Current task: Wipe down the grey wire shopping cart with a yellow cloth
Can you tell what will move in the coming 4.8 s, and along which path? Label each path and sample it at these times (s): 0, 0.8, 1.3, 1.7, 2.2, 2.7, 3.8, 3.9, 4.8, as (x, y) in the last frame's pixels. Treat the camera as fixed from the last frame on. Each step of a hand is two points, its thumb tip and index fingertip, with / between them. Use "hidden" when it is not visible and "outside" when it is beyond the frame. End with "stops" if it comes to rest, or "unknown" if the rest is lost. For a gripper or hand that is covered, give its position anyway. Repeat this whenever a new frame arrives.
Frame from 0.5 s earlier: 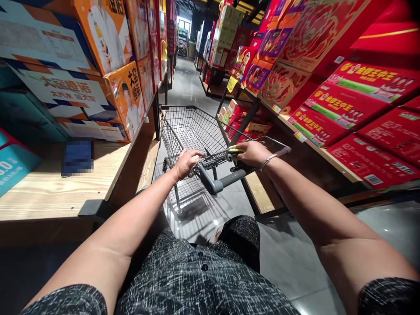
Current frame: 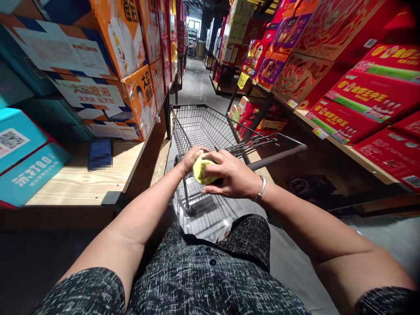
grey wire shopping cart: (211, 142) (209, 145) (215, 140) (211, 141) (211, 138) (208, 135) (209, 133) stops
yellow cloth: (203, 170) (265, 155) (219, 162) (287, 150) (249, 149) (270, 148) (258, 132) (268, 129) (236, 143)
right hand: (202, 185)/(202, 179) (262, 163)/(267, 146) (218, 176)/(208, 166) (279, 157)/(282, 145) (250, 156)/(246, 149) (270, 151)/(269, 149) (258, 138)/(256, 133) (267, 137)/(264, 131) (234, 147)/(233, 141)

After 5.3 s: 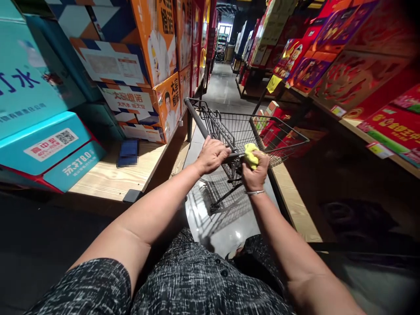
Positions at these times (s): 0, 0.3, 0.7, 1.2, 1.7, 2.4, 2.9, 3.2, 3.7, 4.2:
grey wire shopping cart: (240, 142) (246, 145) (244, 147) (248, 156) (247, 166) (250, 172) (245, 176) (238, 173) (234, 167) (235, 168)
yellow cloth: (251, 156) (214, 164) (255, 151) (241, 157) (220, 155) (240, 168) (230, 161) (226, 147) (221, 130) (226, 124)
left hand: (231, 149)/(225, 158) (216, 139)/(217, 157) (216, 153)/(208, 158) (200, 144)/(201, 139) (211, 147)/(207, 143) (199, 135)/(197, 124) (202, 132)/(191, 107) (212, 143)/(206, 123) (214, 140)/(217, 139) (212, 145)/(217, 134)
right hand: (246, 161)/(247, 150) (212, 173)/(207, 165) (255, 162)/(250, 152) (246, 163)/(242, 159) (226, 160)/(220, 154) (244, 175)/(242, 170) (232, 168)/(228, 163) unknown

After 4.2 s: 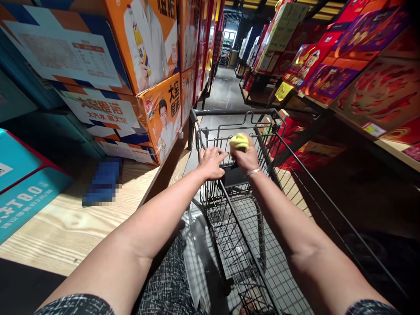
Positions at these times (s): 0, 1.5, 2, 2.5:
grey wire shopping cart: (251, 206) (248, 199) (256, 199) (256, 194)
yellow cloth: (239, 143) (263, 152) (255, 180) (255, 187)
left hand: (220, 170)/(225, 155) (221, 166)/(216, 140) (223, 164)/(219, 138) (223, 165)/(220, 137)
right hand: (229, 147)/(236, 133) (261, 158)/(267, 146) (258, 182)/(259, 175) (260, 184)/(258, 183)

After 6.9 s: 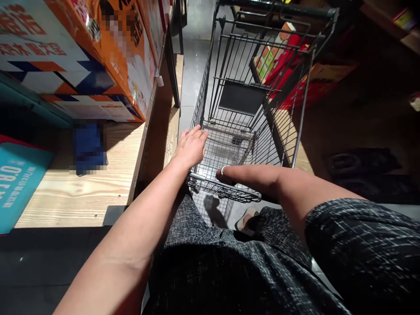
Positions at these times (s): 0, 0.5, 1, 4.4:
grey wire shopping cart: (244, 118) (244, 118) (244, 118) (256, 124)
left hand: (204, 147)/(210, 133) (208, 149)/(213, 135) (210, 150)/(213, 138) (209, 143)/(194, 128)

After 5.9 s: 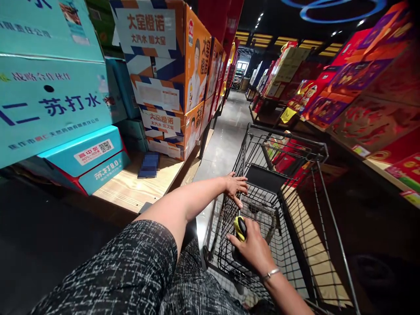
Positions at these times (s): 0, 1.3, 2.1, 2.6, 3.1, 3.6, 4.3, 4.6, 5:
grey wire shopping cart: (272, 214) (278, 206) (278, 206) (273, 208) (276, 199) stops
yellow cloth: (240, 228) (364, 249) (292, 214) (273, 209) (273, 209) (280, 210) (246, 242) (241, 251) (253, 284)
left hand: (240, 208)/(246, 199) (245, 180)/(249, 164) (246, 203)/(237, 193) (220, 192)/(220, 182) unknown
right hand: (230, 234)/(236, 221) (366, 256)/(357, 243) (282, 213)/(283, 208) (265, 210)/(269, 207) (265, 206)/(271, 207) (275, 204)/(271, 199) (266, 234)/(261, 234) (248, 242)/(252, 244) (252, 239)/(250, 232)

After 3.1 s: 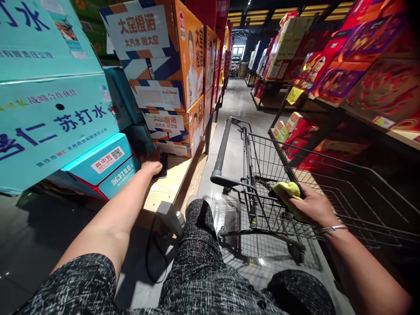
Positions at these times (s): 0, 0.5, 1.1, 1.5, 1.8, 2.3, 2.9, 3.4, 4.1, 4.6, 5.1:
grey wire shopping cart: (282, 184) (282, 184) (282, 184) (282, 184) (282, 184) (282, 184) (282, 184) (282, 184) (282, 184) (294, 189) hidden
yellow cloth: (289, 195) (297, 194) (264, 230) (260, 239) (276, 268) (264, 250) (262, 237) (255, 241) (267, 193) (243, 200) (240, 192)
right hand: (280, 192)/(287, 193) (291, 189)/(285, 185) (285, 220)/(279, 221) (267, 229)/(271, 231) (271, 226)/(267, 219) (261, 243)/(258, 237) (270, 238)/(272, 225) (256, 265)/(248, 245) (257, 204)/(251, 196) (235, 209)/(229, 206) (236, 203)/(230, 200)

